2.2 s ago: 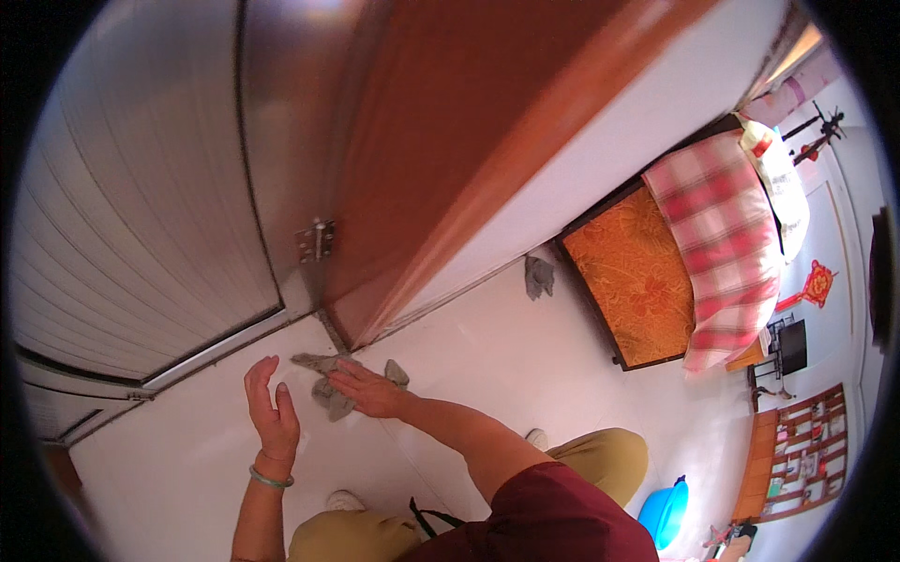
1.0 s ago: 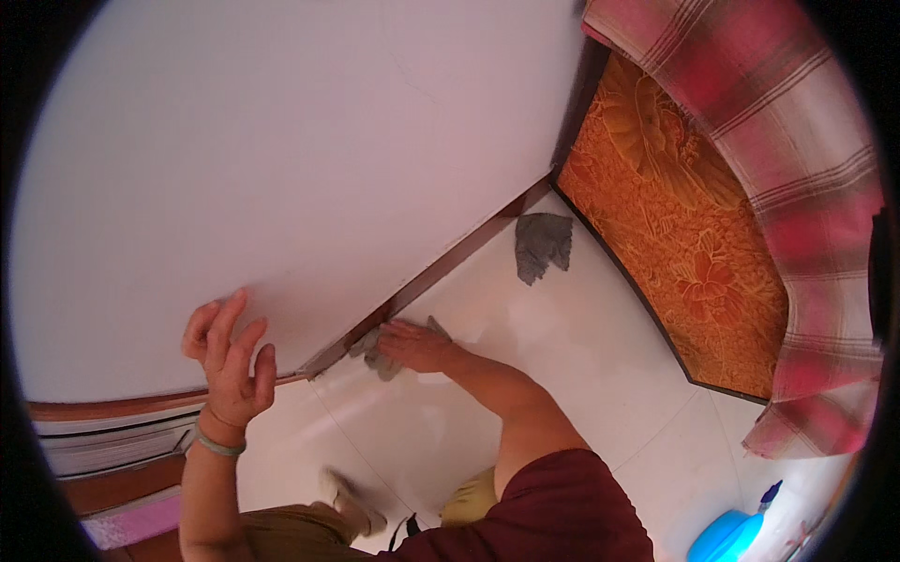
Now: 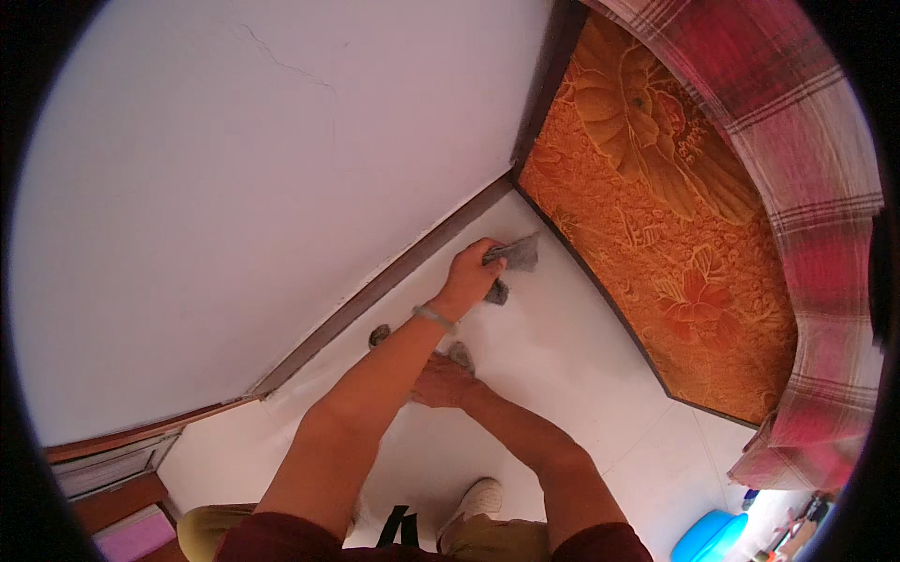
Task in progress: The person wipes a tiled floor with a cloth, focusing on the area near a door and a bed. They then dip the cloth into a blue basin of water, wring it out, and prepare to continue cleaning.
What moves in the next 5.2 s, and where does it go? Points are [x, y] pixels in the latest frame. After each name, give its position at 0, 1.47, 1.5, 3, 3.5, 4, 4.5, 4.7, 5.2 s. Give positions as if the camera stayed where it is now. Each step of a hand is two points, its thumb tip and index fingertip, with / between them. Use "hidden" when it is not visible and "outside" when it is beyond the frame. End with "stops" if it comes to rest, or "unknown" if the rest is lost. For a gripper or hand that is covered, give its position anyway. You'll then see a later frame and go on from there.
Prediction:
gray-green cleaning cloth: [439, 355] [658, 402] [655, 398] [486, 365] [356, 369] [510, 212] [583, 289] [642, 368] [440, 340]
dark gray rag: [508, 263] [348, 396] [347, 396] [311, 370] [310, 378] [313, 380] [315, 378] [318, 375] [408, 418]
left hand: [507, 266]/[502, 250] [346, 400]/[344, 375] [347, 400]/[345, 376] [296, 380]/[283, 377] [302, 383]/[294, 386] [300, 383]/[290, 384] [300, 384]/[293, 387] [302, 380]/[294, 381] [404, 403]/[407, 401]
right hand: [412, 394]/[394, 367] [653, 399]/[664, 393] [656, 396]/[666, 392] [500, 388]/[492, 362] [362, 378]/[350, 363] [513, 223]/[522, 206] [585, 302]/[592, 295] [641, 379]/[651, 368] [432, 354]/[434, 328]

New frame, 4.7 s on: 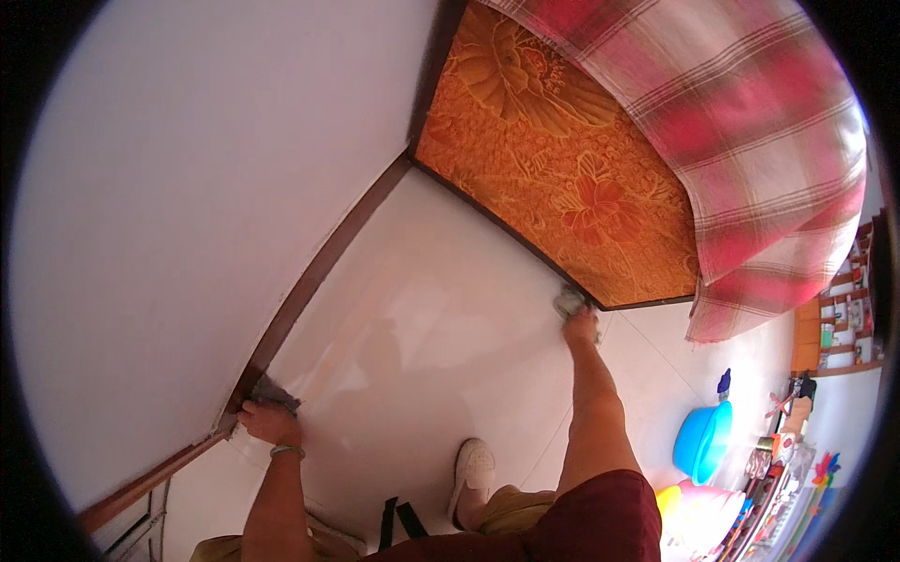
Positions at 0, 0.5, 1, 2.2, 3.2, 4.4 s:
gray-green cleaning cloth: [574, 306] [382, 322] [544, 355] [606, 411] [664, 399] [668, 381]
dark gray rag: [274, 395] [375, 407] [378, 408] [498, 387] [510, 380] [489, 358]
left hand: [260, 404]/[253, 407] [366, 391]/[368, 388] [373, 390]/[376, 389] [492, 376]/[497, 363] [508, 366]/[517, 356] [488, 343]/[493, 332]
right hand: [576, 316]/[582, 304] [378, 338]/[373, 312] [545, 375]/[548, 353] [607, 425]/[607, 413] [661, 409]/[667, 397] [667, 388]/[672, 380]

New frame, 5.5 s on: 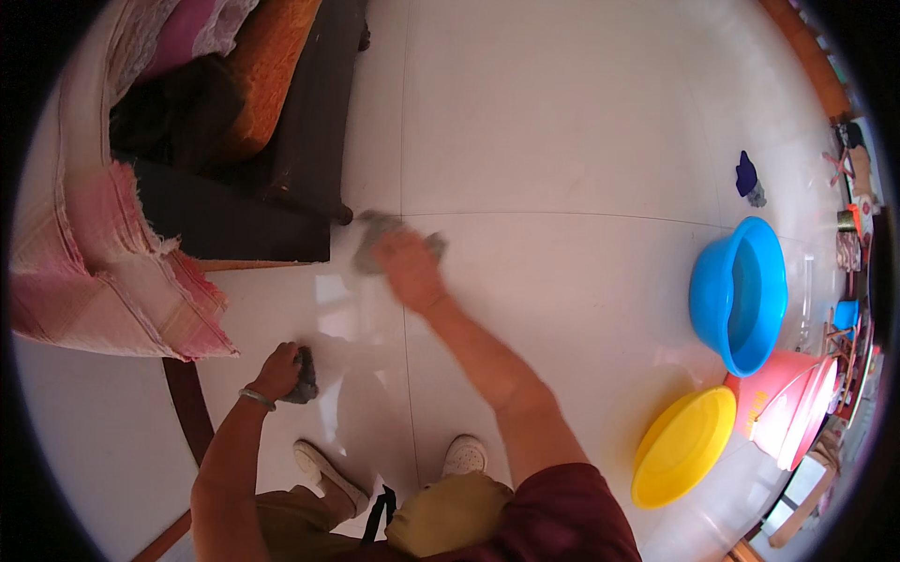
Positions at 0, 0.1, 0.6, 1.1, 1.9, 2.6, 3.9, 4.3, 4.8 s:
gray-green cleaning cloth: [390, 243] [469, 210] [596, 240] [505, 326] [542, 438] [452, 229] [564, 175] [658, 198] [641, 178]
dark gray rag: [302, 375] [310, 363] [340, 361] [338, 356] [387, 359] [385, 345] [373, 322] [454, 345] [501, 315]
left hand: [298, 366]/[294, 356] [302, 355]/[300, 345] [343, 345]/[346, 336] [338, 346]/[337, 334] [385, 348]/[388, 339] [422, 360]/[429, 352] [372, 348]/[374, 326] [447, 366]/[448, 356] [511, 321]/[515, 315]
right hand: [394, 261]/[383, 251] [473, 230]/[466, 215] [602, 262]/[598, 239] [498, 343]/[491, 333] [531, 460]/[535, 440] [471, 246]/[449, 221] [564, 199]/[555, 177] [648, 209]/[658, 187] [645, 198]/[651, 169]

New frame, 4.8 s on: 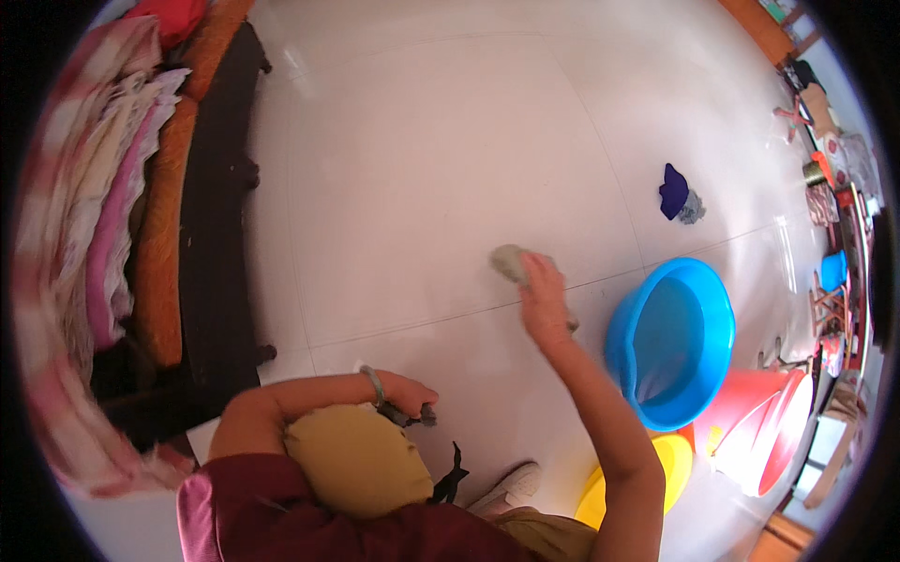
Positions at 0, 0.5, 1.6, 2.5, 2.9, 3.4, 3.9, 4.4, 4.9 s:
gray-green cleaning cloth: [517, 267] [339, 287] [678, 345] [657, 327] [685, 350] [648, 319] [650, 334] [672, 354] [673, 372]
dark gray rag: [409, 413] [393, 424] [405, 315] hidden hidden hidden hidden hidden hidden
left hand: [418, 418]/[423, 410] [421, 414]/[437, 406] [401, 314]/[411, 303] [641, 313]/[629, 305] [667, 315]/[670, 322] [624, 312]/[625, 308] [660, 310]/[659, 332] [681, 331]/[691, 347] [665, 333]/[670, 347]
right hand: [527, 286]/[526, 256] [345, 312]/[328, 296] [701, 344]/[700, 331] [661, 336]/[659, 337] [736, 364]/[728, 363] [662, 333]/[667, 335] [658, 332]/[653, 322] [658, 359]/[667, 364] [695, 359]/[689, 371]

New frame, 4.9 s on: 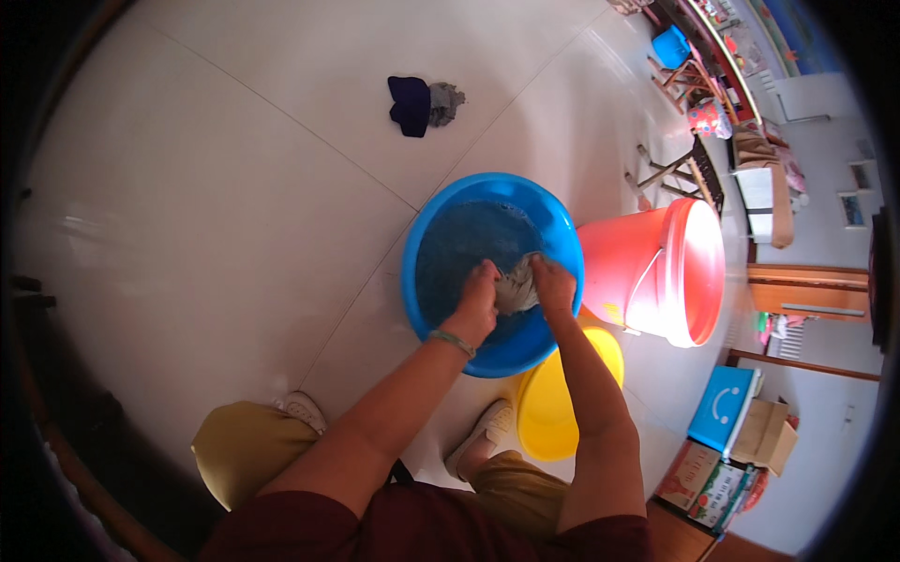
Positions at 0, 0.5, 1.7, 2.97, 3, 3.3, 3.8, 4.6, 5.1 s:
gray-green cleaning cloth: [516, 287] [489, 258] [471, 280] [461, 272] [461, 274] [491, 271] [484, 257] hidden hidden
left hand: [479, 260]/[495, 267] [468, 247]/[458, 244] [477, 243]/[490, 241] [445, 270]/[440, 253] [447, 274]/[443, 258] [441, 244]/[443, 234] [474, 242]/[470, 248] [478, 252]/[498, 250] [486, 252]/[503, 250]
right hand: [533, 258]/[537, 266] [507, 257]/[507, 243] [474, 293]/[479, 286] [472, 280]/[483, 266] [461, 286]/[471, 269] [537, 256]/[531, 256] [496, 248]/[489, 247] [477, 264]/[476, 251] [481, 279]/[484, 272]

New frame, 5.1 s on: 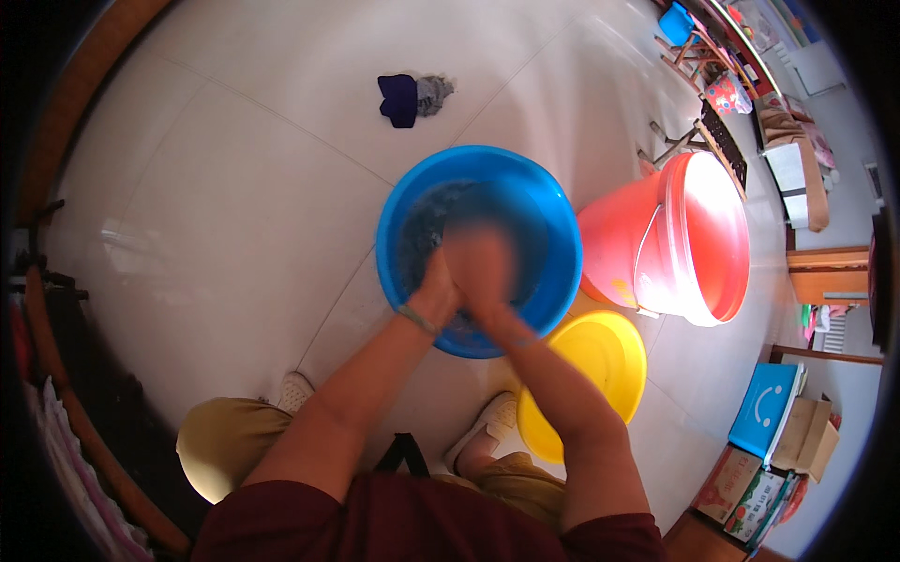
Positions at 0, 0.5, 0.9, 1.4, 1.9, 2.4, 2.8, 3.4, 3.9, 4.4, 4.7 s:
gray-green cleaning cloth: hidden [486, 269] [485, 259] [467, 240] [475, 239] [471, 265] [482, 235] [488, 241] [521, 210] [506, 232] [488, 209]
left hand: [468, 225]/[489, 224] [467, 231]/[489, 230] [475, 226]/[493, 232] [418, 214]/[422, 221] [456, 216]/[466, 222] [471, 216]/[478, 229] [474, 220]/[491, 228] [470, 265]/[487, 223] [520, 219]/[543, 171] [516, 190]/[518, 188] [514, 184]/[500, 173]
right hand: [457, 250]/[461, 243] [471, 251]/[471, 243] [494, 234]/[496, 228] [513, 230]/[522, 227] [479, 260]/[477, 234] [450, 296]/[461, 269] [474, 255]/[484, 255] [476, 252]/[490, 237] [560, 200]/[542, 199] [535, 213]/[496, 209] [469, 228]/[463, 224]

